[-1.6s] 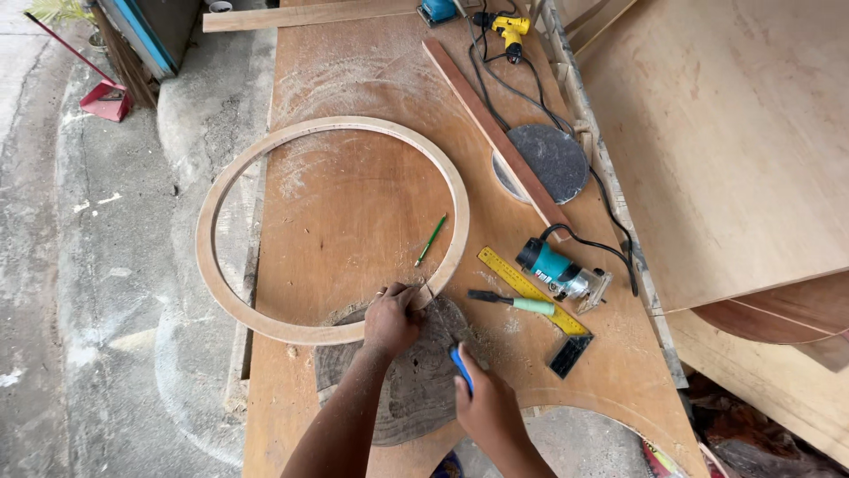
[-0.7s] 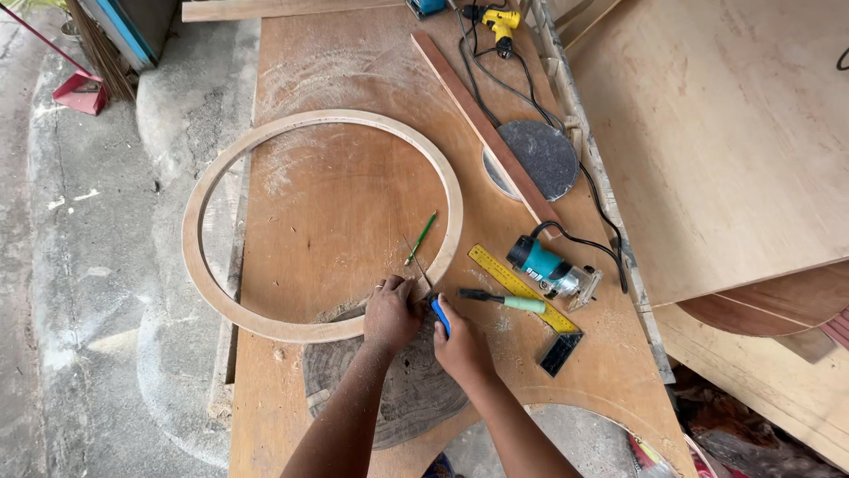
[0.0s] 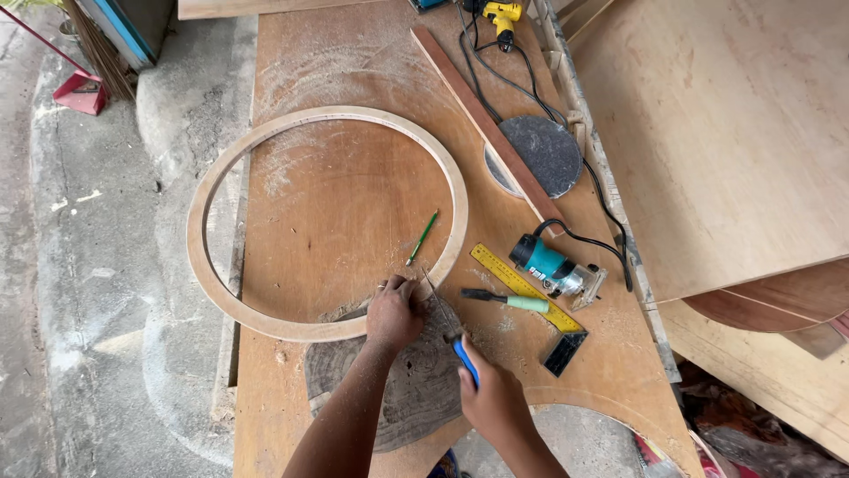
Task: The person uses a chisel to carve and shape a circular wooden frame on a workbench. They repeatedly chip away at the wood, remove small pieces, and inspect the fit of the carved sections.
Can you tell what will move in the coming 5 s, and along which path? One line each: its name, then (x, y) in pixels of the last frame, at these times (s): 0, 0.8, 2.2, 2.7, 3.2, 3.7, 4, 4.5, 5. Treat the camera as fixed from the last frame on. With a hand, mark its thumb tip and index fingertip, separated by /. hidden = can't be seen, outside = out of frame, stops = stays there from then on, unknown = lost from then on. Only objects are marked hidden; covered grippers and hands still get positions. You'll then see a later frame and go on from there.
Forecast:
circular wooden frame: (328, 223) (325, 227) (319, 224) (328, 228) (326, 230) (313, 228) (319, 228) (341, 250) (344, 252)
blue-handled jab saw: (455, 340) (455, 343) (453, 334) (454, 324) (441, 308) (472, 345) (531, 385) (542, 373) (480, 392)
left hand: (418, 309)/(418, 284) (417, 309)/(418, 286) (415, 302)/(414, 283) (424, 304)/(421, 285) (421, 306)/(419, 287) (412, 294)/(413, 284) (415, 290)/(415, 279) (458, 308)/(440, 281) (366, 373)/(357, 351)
right hand: (460, 372)/(465, 333) (461, 374)/(463, 339) (459, 364)/(461, 328) (461, 355)/(462, 320) (446, 337)/(449, 306) (480, 376)/(480, 339) (536, 420)/(543, 392) (545, 410)/(551, 377) (490, 430)/(493, 391)

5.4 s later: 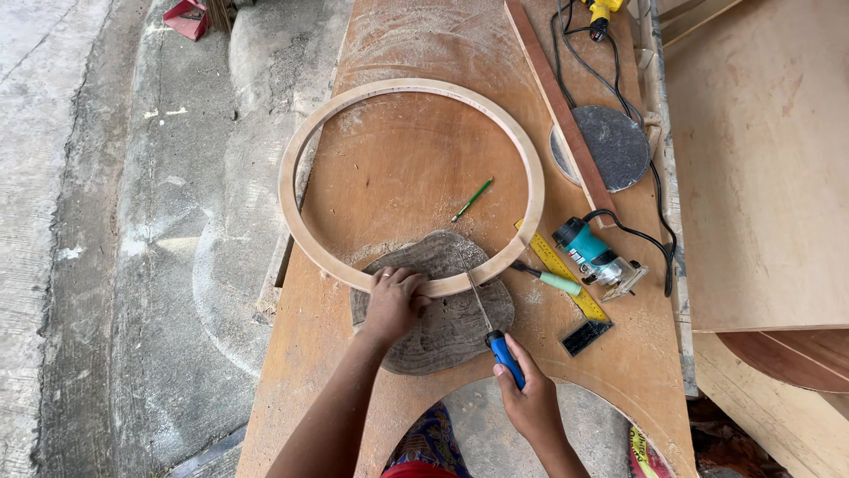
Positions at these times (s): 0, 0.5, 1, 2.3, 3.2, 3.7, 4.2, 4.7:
circular wooden frame: (411, 187) (433, 163) (439, 148) (457, 139) (464, 148) stops
blue-handled jab saw: (495, 339) (513, 312) (521, 299) (492, 270) stops
left hand: (429, 298)/(427, 281) (459, 269)/(457, 252) (461, 253)/(459, 234) (467, 241)/(463, 234) stops
right hand: (499, 367)/(506, 334) (516, 340)/(523, 313) (526, 326)/(532, 299) (497, 300)/(500, 268) stops

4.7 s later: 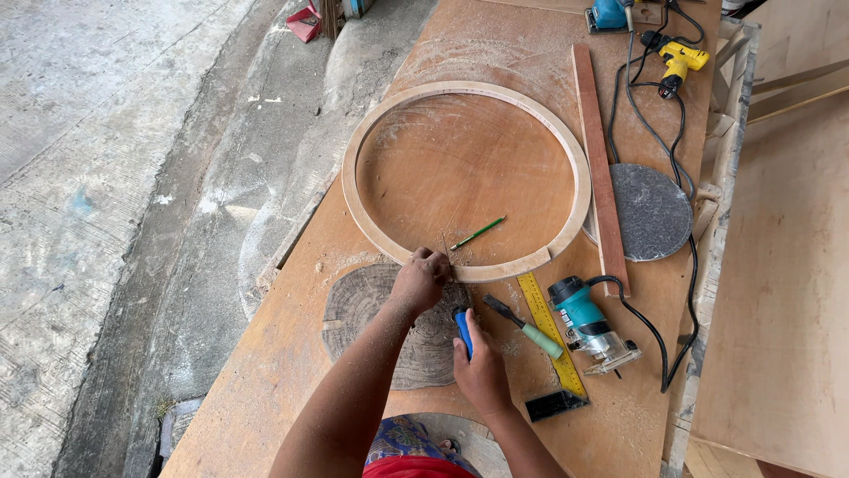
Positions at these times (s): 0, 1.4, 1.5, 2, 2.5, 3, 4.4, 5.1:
blue-handled jab saw: (459, 312) (460, 330) (459, 316) (455, 302) (454, 304) (455, 315) (459, 311) (461, 320)
left hand: (444, 273)/(448, 269) (448, 275)/(446, 269) (447, 275)/(446, 268) (447, 280)/(442, 272) (448, 278)/(443, 271) (445, 276)/(440, 268) (430, 280)/(431, 266) (432, 274)/(435, 275)
right hand: (457, 342)/(470, 309) (456, 362)/(470, 330) (456, 344)/(470, 313) (456, 327)/(463, 299) (455, 333)/(463, 305) (453, 346)/(467, 314) (461, 338)/(466, 307) (461, 352)/(473, 320)

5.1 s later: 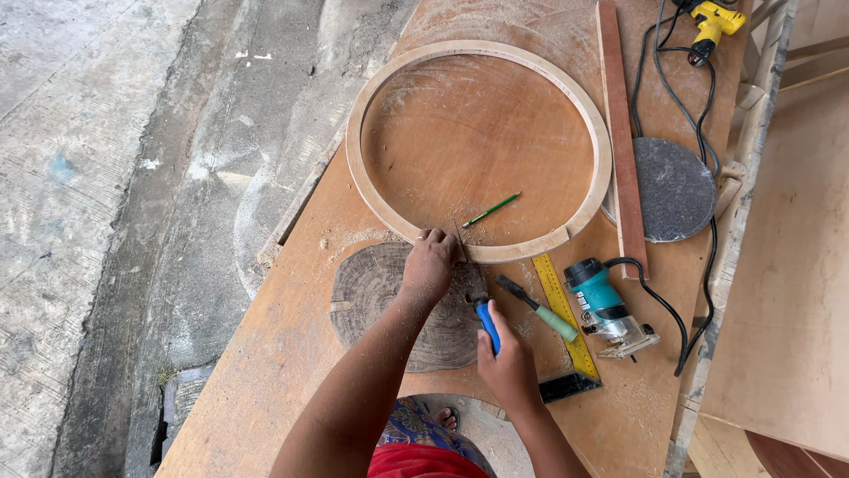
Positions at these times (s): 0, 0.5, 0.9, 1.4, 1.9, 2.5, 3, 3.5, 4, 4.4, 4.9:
blue-handled jab saw: (480, 303) (483, 308) (470, 274) (470, 271) (474, 283) (483, 306) (467, 272) (465, 261) (472, 295) (473, 296) (479, 314)
right hand: (480, 336)/(493, 302) (482, 340)/(495, 307) (473, 302)/(481, 272) (473, 296)/(479, 267) (472, 313)/(484, 280) (484, 335)/(492, 304) (466, 300)/(472, 272) (464, 288)/(474, 259) (471, 326)/(484, 292) (472, 328)/(481, 293) (478, 347)/(487, 314)

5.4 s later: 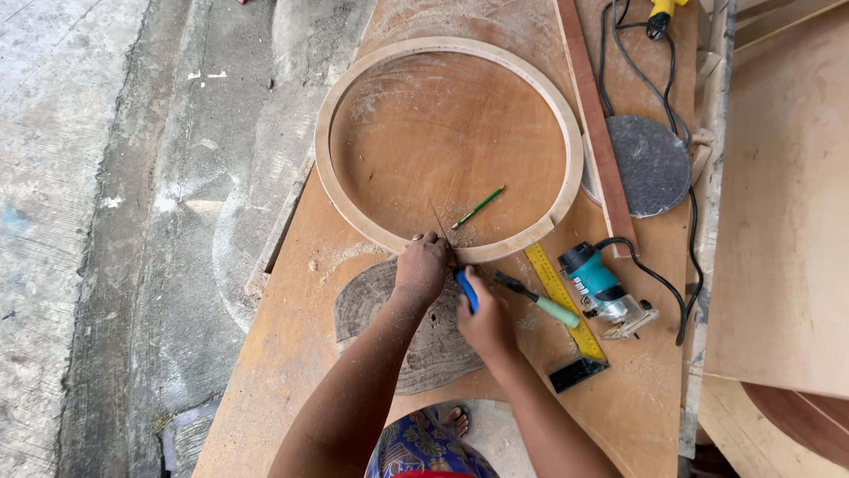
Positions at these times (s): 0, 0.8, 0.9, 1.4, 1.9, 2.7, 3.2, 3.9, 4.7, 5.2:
blue-handled jab saw: (459, 272) (452, 265) (457, 273) (474, 312) (472, 299) (489, 290) (487, 294) (487, 294) (470, 273) (485, 303)
left hand: (440, 257)/(441, 257) (433, 255)/(437, 250) (436, 258)/(437, 252) (439, 260)/(436, 255) (438, 255)/(438, 254) (445, 251)/(447, 237) (441, 234)/(439, 234) (443, 235)/(438, 241) (435, 233)/(431, 240) (431, 233)/(425, 241)
right hand: (463, 300)/(468, 267) (456, 287)/(459, 259) (462, 297)/(464, 267) (479, 343)/(482, 308) (475, 323)/(479, 288) (492, 318)/(496, 277) (489, 325)/(494, 284) (490, 322)/(491, 285) (475, 301)/(478, 264) (493, 336)/(491, 293)

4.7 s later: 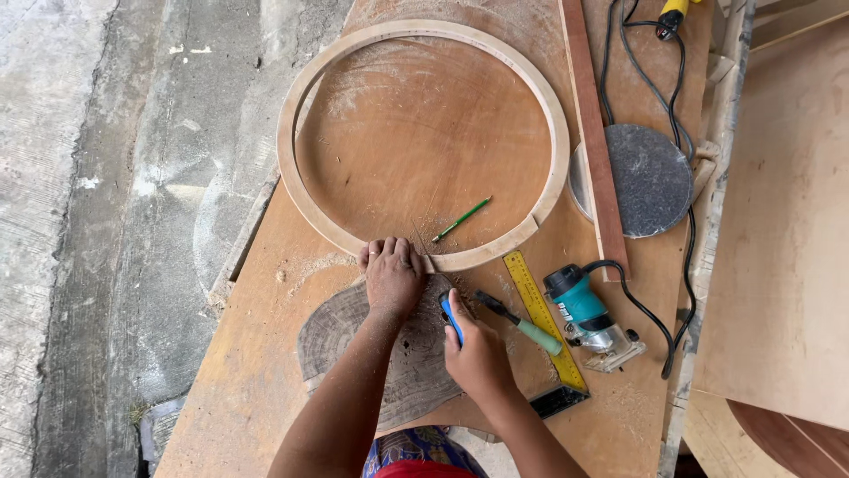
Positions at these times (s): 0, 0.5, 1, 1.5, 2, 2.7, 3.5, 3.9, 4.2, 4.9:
blue-handled jab saw: (444, 300) (458, 335) (437, 284) (441, 297) (456, 338) (450, 331) (454, 336) (445, 318) (459, 349) (460, 359)
right hand: (448, 331)/(453, 290) (464, 373)/(466, 324) (443, 303)/(447, 269) (444, 327)/(449, 285) (456, 374)/(465, 325) (452, 366)/(459, 317) (452, 367)/(463, 321) (444, 346)/(457, 302) (457, 384)/(468, 337) (456, 396)/(468, 345)

